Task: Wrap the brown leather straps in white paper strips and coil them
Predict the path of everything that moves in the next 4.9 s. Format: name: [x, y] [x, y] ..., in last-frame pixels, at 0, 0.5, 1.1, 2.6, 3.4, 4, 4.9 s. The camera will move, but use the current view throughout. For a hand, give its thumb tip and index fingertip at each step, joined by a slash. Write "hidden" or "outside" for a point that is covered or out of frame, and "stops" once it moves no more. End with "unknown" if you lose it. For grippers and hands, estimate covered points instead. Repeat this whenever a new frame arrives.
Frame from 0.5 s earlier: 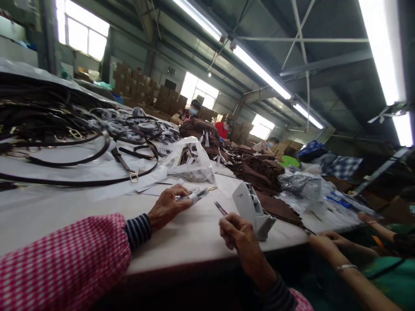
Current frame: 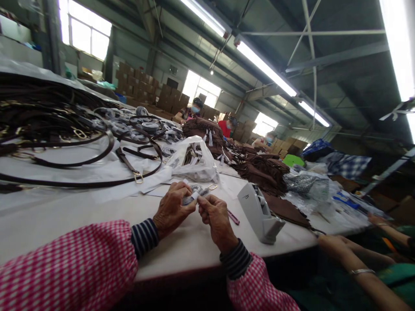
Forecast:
coiled strap in white wrapping: [196, 194] [199, 197] [197, 205] hidden hidden hidden hidden
brown leather strap with gold buckle: [130, 167] [130, 167] [130, 167] [130, 167] [130, 167] [114, 145] [108, 146]
left hand: [197, 198]/[193, 203] [199, 196]/[192, 204] [200, 207]/[196, 210] [155, 177]/[155, 174] [146, 168]/[151, 164] [122, 152]/[124, 156] [122, 152]/[125, 156]
right hand: [198, 196]/[203, 206] [199, 195]/[201, 210] [199, 210]/[196, 209] [151, 172]/[153, 174] [161, 182]/[162, 183] [163, 178]/[162, 180] [160, 165]/[159, 165]

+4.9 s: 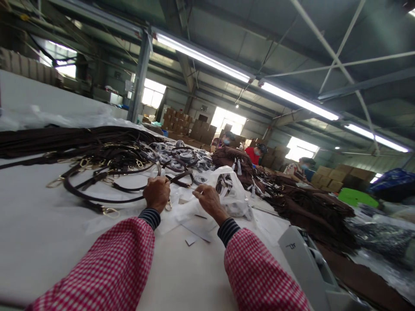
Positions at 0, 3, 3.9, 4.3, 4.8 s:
brown leather strap with gold buckle: [160, 175] [167, 194] [167, 194] [167, 194] [170, 192]
long white paper sleeve: [185, 207] outside [123, 294] [134, 256] [142, 250]
left hand: [168, 180]/[169, 183] outside/[85, 303] [152, 273]/[141, 275] [158, 234]/[155, 240] [161, 234]/[146, 241]
right hand: [195, 194]/[194, 194] [151, 269]/[152, 300] [140, 257]/[148, 270] [169, 203]/[168, 215] [169, 194]/[171, 191]

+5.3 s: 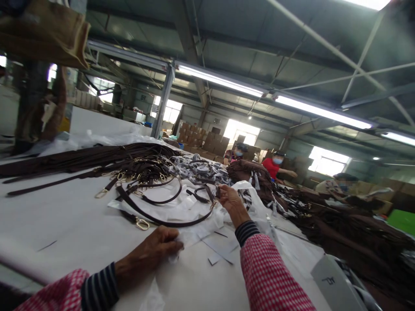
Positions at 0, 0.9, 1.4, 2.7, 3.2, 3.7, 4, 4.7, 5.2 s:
brown leather strap with gold buckle: [213, 199] [204, 307] [217, 277] [221, 246] [238, 245] [265, 255] [283, 272] [243, 292] [251, 298]
long white paper sleeve: [165, 272] outside outside outside outside outside outside outside outside
left hand: [188, 244]/[175, 253] outside outside outside outside outside outside outside outside
right hand: [218, 181]/[217, 185] outside [229, 259]/[208, 275] [215, 249]/[220, 244] [227, 246]/[229, 244] [258, 272]/[251, 261] outside/[265, 301] [251, 266]/[232, 268] outside/[231, 290]

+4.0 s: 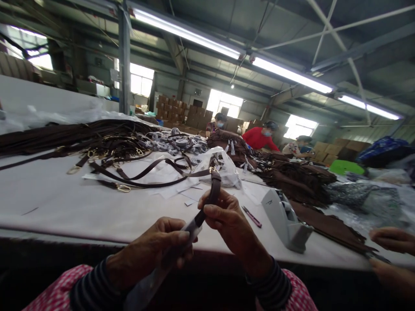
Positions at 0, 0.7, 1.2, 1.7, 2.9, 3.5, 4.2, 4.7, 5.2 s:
brown leather strap with gold buckle: [215, 186] [198, 208] [196, 203] [193, 207] [202, 229] [200, 232] [193, 225] [185, 220] [188, 227]
long white paper sleeve: [162, 270] [152, 270] [146, 275] [151, 270] [136, 286] [144, 293] [146, 285] [140, 273] [160, 258]
left hand: [193, 231]/[195, 241] [181, 239]/[176, 252] [176, 234]/[176, 251] [180, 230]/[182, 243] [171, 276]/[170, 271] [177, 280]/[181, 277] [183, 259]/[182, 268] [181, 245]/[183, 247] [177, 267]/[184, 253]
right hand: [204, 208]/[203, 203] [203, 192]/[194, 199] [189, 215]/[185, 203] [181, 219]/[184, 207] [190, 257]/[189, 250] [187, 263]/[183, 255] [196, 208]/[198, 213] [181, 219]/[180, 219] [182, 227]/[182, 233]

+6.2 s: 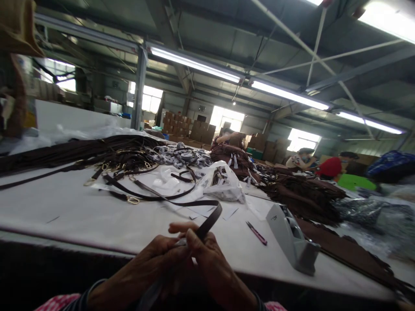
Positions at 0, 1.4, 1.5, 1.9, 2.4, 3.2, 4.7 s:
brown leather strap with gold buckle: [202, 232] [177, 185] [174, 185] [196, 165] [211, 146] [195, 166] [209, 210]
long white paper sleeve: [157, 283] [170, 207] [166, 207] [163, 201] [193, 182] [187, 188] [209, 214]
left hand: [193, 245]/[187, 275] [212, 145]/[209, 156] [214, 145]/[210, 159] [200, 162]/[196, 182] [224, 121]/[230, 140] [227, 105]/[225, 115] [204, 139]/[194, 136]
right hand: [193, 222]/[178, 220] [206, 133]/[191, 139] [213, 131]/[202, 137] [244, 108]/[239, 119] [263, 39]/[239, 64] [222, 92]/[204, 105] [208, 159]/[198, 173]

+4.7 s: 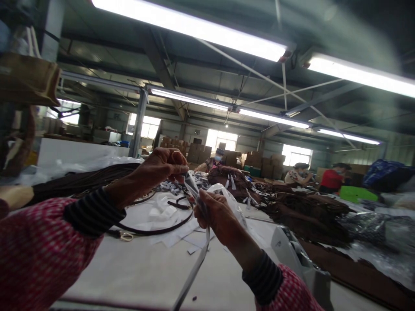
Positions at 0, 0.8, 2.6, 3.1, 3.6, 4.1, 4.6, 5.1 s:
brown leather strap with gold buckle: [204, 242] [209, 237] [239, 196] [274, 198] [252, 256] [256, 299] [272, 294] [271, 284]
long white paper sleeve: [204, 246] [208, 243] [250, 200] [287, 202] [258, 270] [258, 306] [277, 301] [284, 288]
left hand: [196, 170]/[187, 168] [187, 180]/[178, 178] unknown
right hand: [200, 189]/[192, 202] [191, 191]/[195, 204] [378, 286]/[392, 297] outside outside [266, 310]/outside [258, 270]/[272, 298] [264, 274]/[271, 288]

